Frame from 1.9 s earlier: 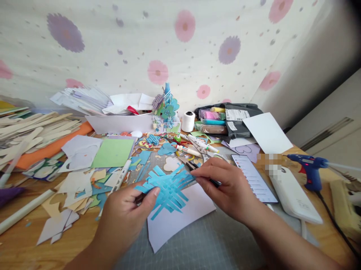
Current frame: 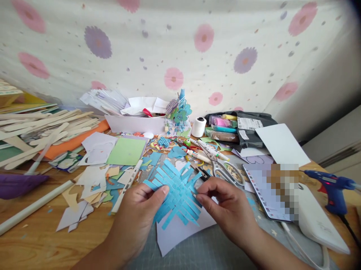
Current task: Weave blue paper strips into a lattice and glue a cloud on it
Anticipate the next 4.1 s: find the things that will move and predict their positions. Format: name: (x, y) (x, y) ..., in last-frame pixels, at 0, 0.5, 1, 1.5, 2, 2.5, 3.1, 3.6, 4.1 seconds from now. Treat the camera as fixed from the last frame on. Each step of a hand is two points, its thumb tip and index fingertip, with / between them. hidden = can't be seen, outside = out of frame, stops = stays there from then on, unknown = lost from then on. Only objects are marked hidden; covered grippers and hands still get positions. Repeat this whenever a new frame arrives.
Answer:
blue woven paper lattice: (177, 192) (186, 207) (185, 214) (182, 214) (173, 175) (154, 164) (153, 166) (174, 179) (171, 177)
white paper cloud cutout: (181, 166) (181, 166) (181, 166) (181, 166) (181, 166) (181, 166) (179, 168) (175, 176) (171, 177)
left hand: (169, 186)/(169, 197) (179, 196)/(177, 205) (181, 200)/(178, 208) (180, 202)/(178, 210) (163, 174)/(158, 180) (146, 161)/(142, 166) (146, 162)/(142, 167) (166, 173)/(165, 177) (165, 175)/(164, 180)
right hand: (199, 196)/(200, 199) (211, 185)/(204, 175) (201, 215)/(189, 196) (198, 216)/(187, 197) (205, 173)/(199, 154) (183, 177)/(184, 176) (189, 173)/(188, 176) (190, 193)/(181, 189) (187, 195)/(180, 191)

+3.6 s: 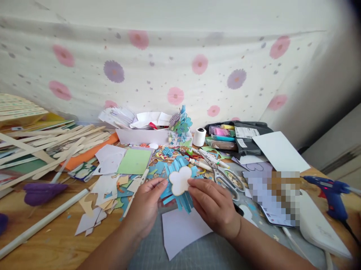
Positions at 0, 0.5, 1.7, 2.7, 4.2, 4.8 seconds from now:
blue woven paper lattice: (179, 184) (177, 182) (181, 184) (180, 185) (143, 159) (142, 160)
white paper cloud cutout: (180, 181) (177, 182) (181, 185) (180, 185) (188, 180) (188, 180)
left hand: (173, 179)/(171, 182) (172, 180)/(171, 185) (171, 184)/(169, 192) (170, 183)/(167, 194) (134, 160)/(132, 164) (133, 160)/(131, 165)
right hand: (193, 196)/(186, 191) (191, 198)/(185, 194) (189, 186)/(195, 194) (190, 183)/(198, 197) (180, 172)/(177, 173) (163, 182)/(162, 177)

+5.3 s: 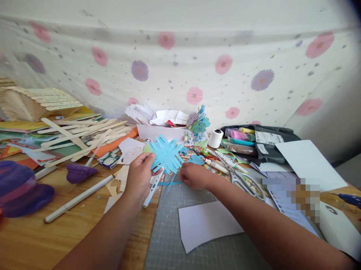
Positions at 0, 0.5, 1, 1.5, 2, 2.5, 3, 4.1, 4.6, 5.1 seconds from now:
blue woven paper lattice: (166, 154) (188, 168) (194, 172) (195, 174) (196, 176) (196, 175) (190, 170) (194, 175) (195, 175) (189, 168)
blue paper strip: (170, 184) (205, 196) (204, 191) (204, 190) (203, 193) (203, 197) (207, 190) (207, 188) (204, 185) (201, 179)
left hand: (159, 154)/(156, 157) (181, 165)/(177, 171) (186, 170)/(183, 177) (188, 171)/(183, 178) (189, 172)/(184, 178) (190, 172)/(184, 179) (184, 168)/(179, 175) (187, 171)/(184, 180) (190, 174)/(186, 176) (191, 174)/(181, 170)
right hand: (187, 180)/(185, 183) (222, 185)/(222, 191) (218, 185)/(219, 188) (217, 185)/(218, 186) (215, 184)/(215, 185) (214, 186)/(212, 185) (222, 185)/(223, 187) (219, 183)/(220, 184) (221, 180)/(222, 181) (217, 179)/(218, 183)

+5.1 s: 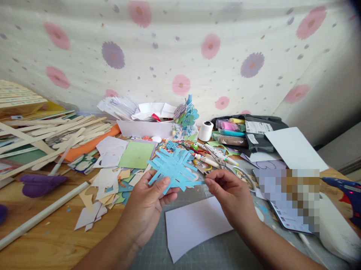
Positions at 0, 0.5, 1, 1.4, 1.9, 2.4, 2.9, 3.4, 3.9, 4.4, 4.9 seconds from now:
blue woven paper lattice: (173, 169) (172, 165) (174, 165) (173, 167) (178, 168) (177, 168) (179, 170) (177, 169) (183, 174) (186, 181) (184, 176)
blue paper strip: (184, 184) (182, 181) (182, 184) (184, 181) (188, 181) (186, 180) (188, 179) (187, 177) hidden hidden hidden
left hand: (174, 177)/(165, 171) (174, 178)/(161, 168) (174, 180)/(164, 171) (175, 179)/(165, 169) (179, 181)/(172, 171) (179, 180)/(169, 170) (180, 182)/(171, 173) (178, 180)/(171, 174) (184, 187)/(178, 181) (189, 197)/(185, 195) (188, 193)/(185, 187)
right hand: (205, 179)/(206, 183) (201, 181)/(204, 185) (200, 182)/(203, 184) (209, 187)/(205, 187) (211, 177)/(212, 178) (205, 178)/(208, 179) (207, 175)/(210, 177) (212, 187)/(207, 188) (215, 178)/(213, 181) (212, 174)/(214, 176) (207, 174)/(211, 176)

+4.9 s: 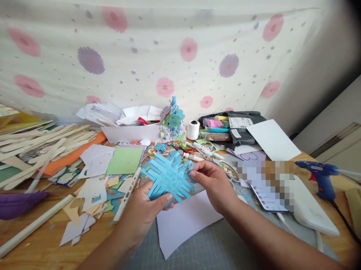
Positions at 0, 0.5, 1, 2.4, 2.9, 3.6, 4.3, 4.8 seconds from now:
blue woven paper lattice: (170, 176) (170, 179) (170, 175) (166, 178) (167, 176) (173, 205) (181, 218) (169, 183)
left hand: (175, 191)/(172, 186) (174, 196)/(171, 201) (174, 191)/(173, 186) (165, 182)/(164, 175) (163, 181)/(162, 174) (171, 194)/(166, 195) (176, 195)/(172, 205) (163, 177)/(164, 178)
right hand: (190, 171)/(195, 173) (187, 172)/(193, 179) (184, 177)/(189, 179) (178, 184)/(183, 190) (181, 178)/(186, 186) (184, 189)/(186, 190) (180, 186)/(186, 192) (183, 179)/(182, 180)

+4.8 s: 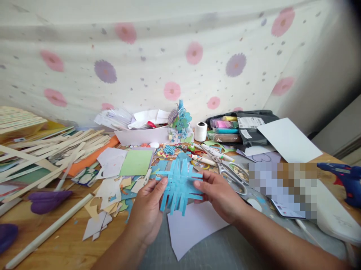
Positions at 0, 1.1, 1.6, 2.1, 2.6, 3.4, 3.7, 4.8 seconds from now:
blue woven paper lattice: (179, 184) (185, 184) (188, 185) (188, 183) (189, 183) (186, 211) (186, 221) (176, 194)
left hand: (173, 178)/(174, 179) (176, 183)/(177, 182) (181, 194)/(178, 180) (181, 193)/(178, 181) (180, 191)/(177, 180) (178, 191)/(171, 199) (183, 201)/(178, 204) (170, 182)/(164, 185)
right hand: (193, 181)/(192, 181) (193, 184)/(192, 184) (196, 182)/(195, 183) (195, 182)/(196, 184) (195, 182)/(196, 184) (189, 190)/(194, 189) (185, 195)/(193, 198) (188, 191)/(189, 185)

